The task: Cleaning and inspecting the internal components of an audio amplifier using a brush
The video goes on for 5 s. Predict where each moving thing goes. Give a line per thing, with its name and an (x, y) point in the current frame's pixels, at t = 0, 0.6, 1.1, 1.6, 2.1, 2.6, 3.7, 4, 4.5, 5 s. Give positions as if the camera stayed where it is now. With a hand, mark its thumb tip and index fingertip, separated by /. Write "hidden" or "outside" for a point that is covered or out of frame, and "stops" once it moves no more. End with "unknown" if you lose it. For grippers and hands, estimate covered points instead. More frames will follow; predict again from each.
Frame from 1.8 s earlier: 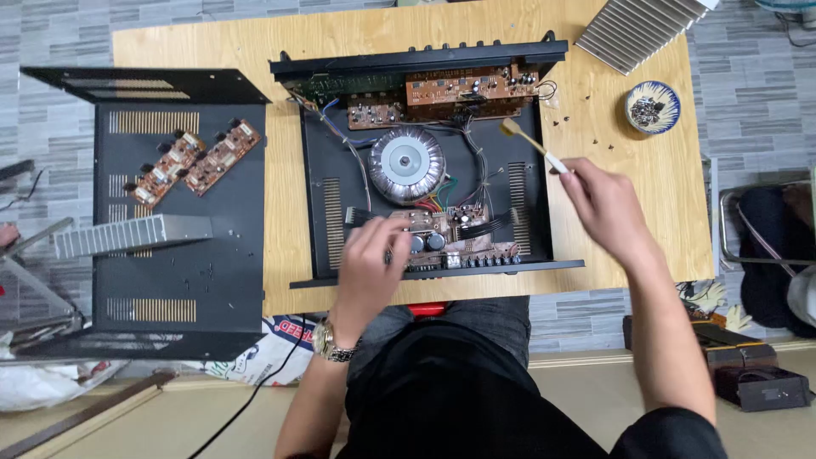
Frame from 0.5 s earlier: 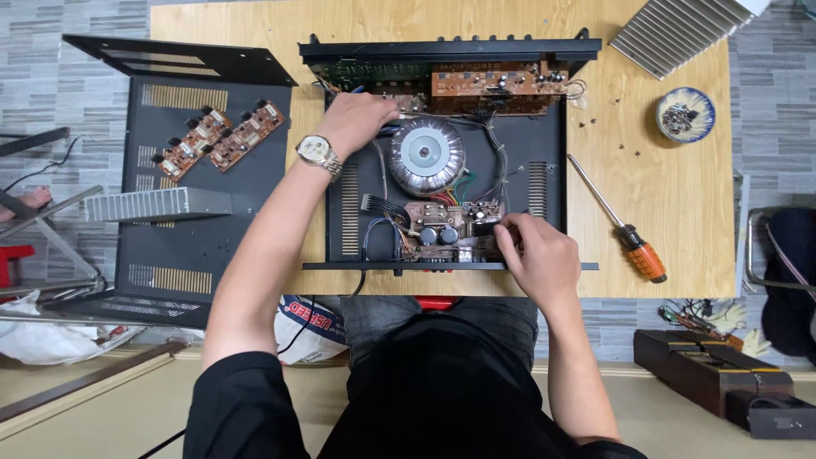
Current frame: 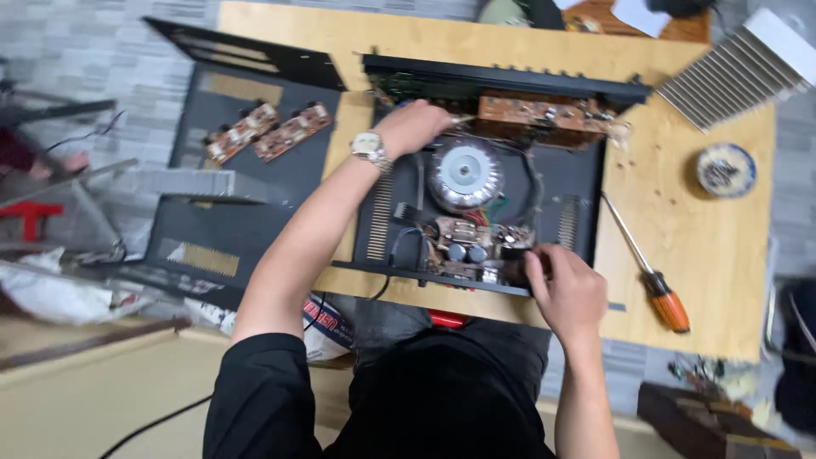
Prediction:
small brush with white handle and yellowish head: (451, 121) (460, 121) (462, 126) (475, 125) (468, 126) (446, 124) (475, 115) (467, 117) (449, 133) (433, 123)
left hand: (453, 121)/(442, 135) (452, 123)/(445, 130) (446, 125)/(440, 136) (472, 121)/(471, 132) (457, 121)/(460, 130) (429, 131)/(424, 131) (463, 128)/(458, 129) (453, 123)/(448, 134) (436, 136)/(430, 151) (414, 131)/(409, 148)

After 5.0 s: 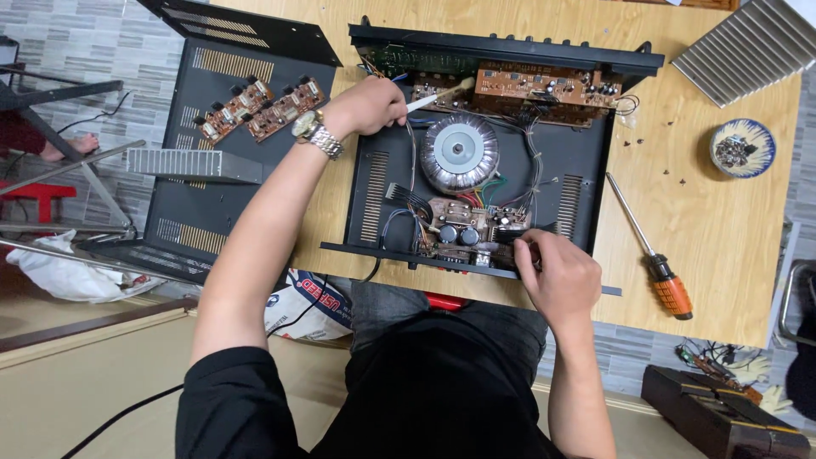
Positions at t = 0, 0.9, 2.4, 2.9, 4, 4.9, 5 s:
small brush with white handle and yellowish head: (427, 99) (451, 100) (461, 103) (467, 99) (344, 111) (386, 107) (386, 113)
left hand: (407, 108)/(402, 126) (433, 101)/(419, 111) (443, 105)/(444, 105) (448, 97)/(450, 98) (313, 109)/(320, 108) (377, 115)/(367, 117) (376, 122)/(368, 125)

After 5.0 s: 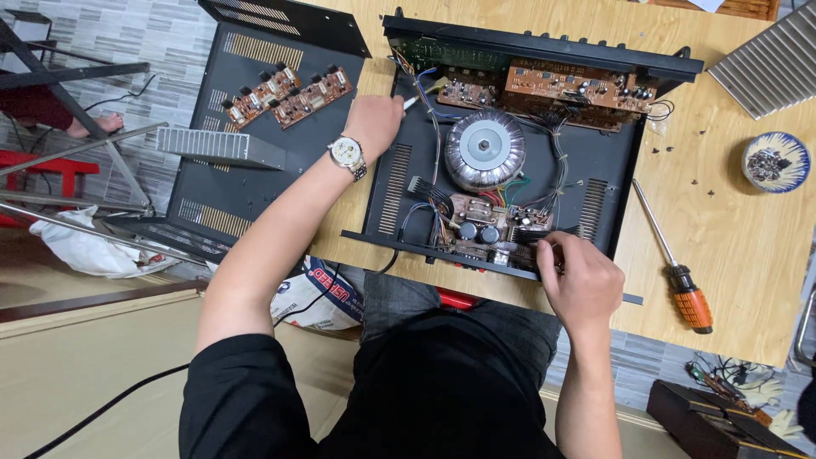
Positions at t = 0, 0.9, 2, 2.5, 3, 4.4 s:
small brush with white handle and yellowish head: (411, 102) (425, 100) (416, 113) (436, 98) (417, 111) (429, 96)
left hand: (401, 111)/(392, 114) (417, 107)/(408, 111) (406, 120)/(392, 124) (426, 107)/(415, 112) (406, 121)/(393, 124) (422, 108)/(412, 109)

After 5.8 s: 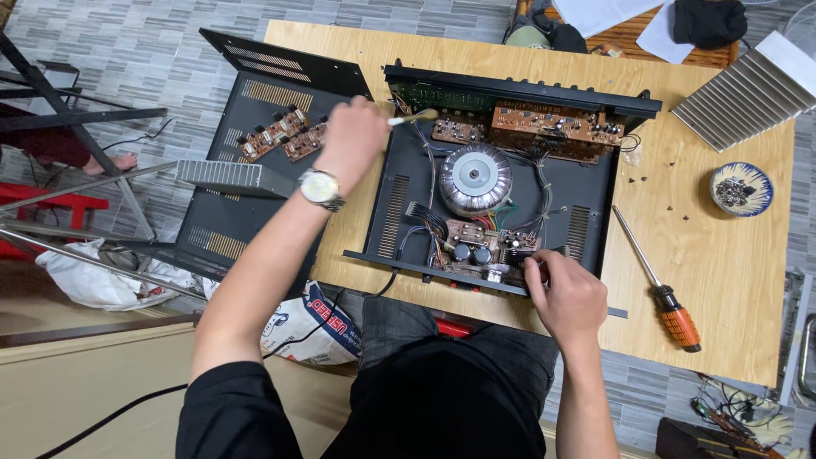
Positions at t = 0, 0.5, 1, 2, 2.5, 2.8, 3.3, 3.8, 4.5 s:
small brush with white handle and yellowish head: (396, 120) (432, 122) (439, 121) (424, 121) (423, 131) (450, 130) (422, 124) (451, 127) (444, 124)
left hand: (387, 129)/(378, 129) (419, 125)/(416, 129) (424, 124)/(422, 125) (409, 130)/(407, 132) (411, 146)/(412, 153) (433, 136)/(431, 138) (407, 133)/(407, 136) (433, 135)/(433, 137) (428, 130)/(429, 131)

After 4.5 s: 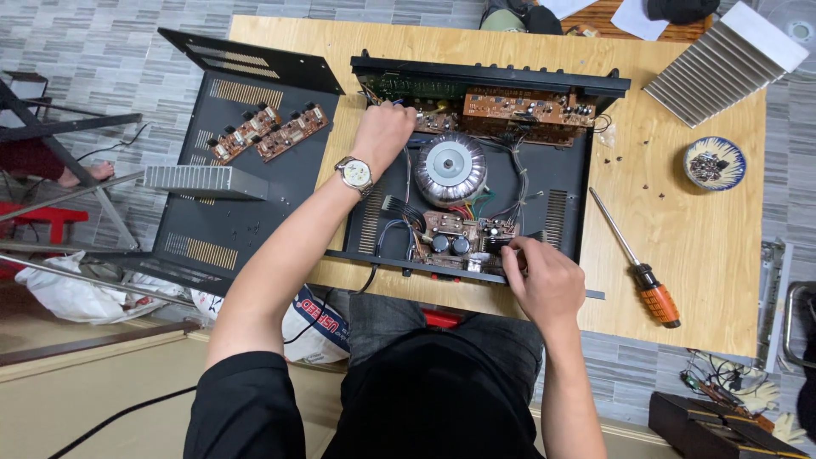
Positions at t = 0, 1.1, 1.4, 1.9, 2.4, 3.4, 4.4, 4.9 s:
small brush with white handle and yellowish head: (417, 113) (428, 114) (428, 112) (433, 117) (438, 114) (438, 122) (422, 129) (406, 130)
left hand: (401, 120)/(402, 122) (414, 117)/(414, 117) (414, 118)/(413, 118) (413, 122)/(416, 122) (423, 122)/(423, 120) (432, 121)/(422, 126) (420, 131)/(408, 143) (398, 130)/(391, 143)

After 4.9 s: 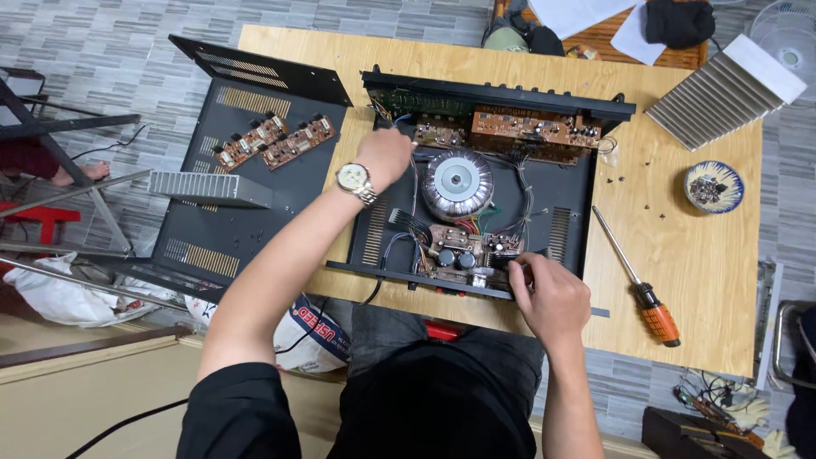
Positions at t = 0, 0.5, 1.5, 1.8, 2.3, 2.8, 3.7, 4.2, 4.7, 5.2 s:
small brush with white handle and yellowish head: (413, 144) (405, 142) (406, 131) (512, 220) (583, 229) (502, 169) (508, 160) (507, 159) (532, 177) (565, 198)
left hand: (405, 144)/(397, 156) (399, 144)/(389, 156) (396, 149)/(390, 161) (490, 243)/(499, 236) (553, 285)/(552, 255) (465, 252)/(456, 245) stops
right hand: (516, 261)/(519, 262) (515, 262)/(518, 261) (515, 263)/(520, 262) (520, 283)/(521, 272) (610, 268)/(618, 265) (522, 187)/(532, 188) (520, 179)/(528, 175) (521, 179)/(529, 177) (550, 200)/(560, 201) (589, 231)/(594, 226)

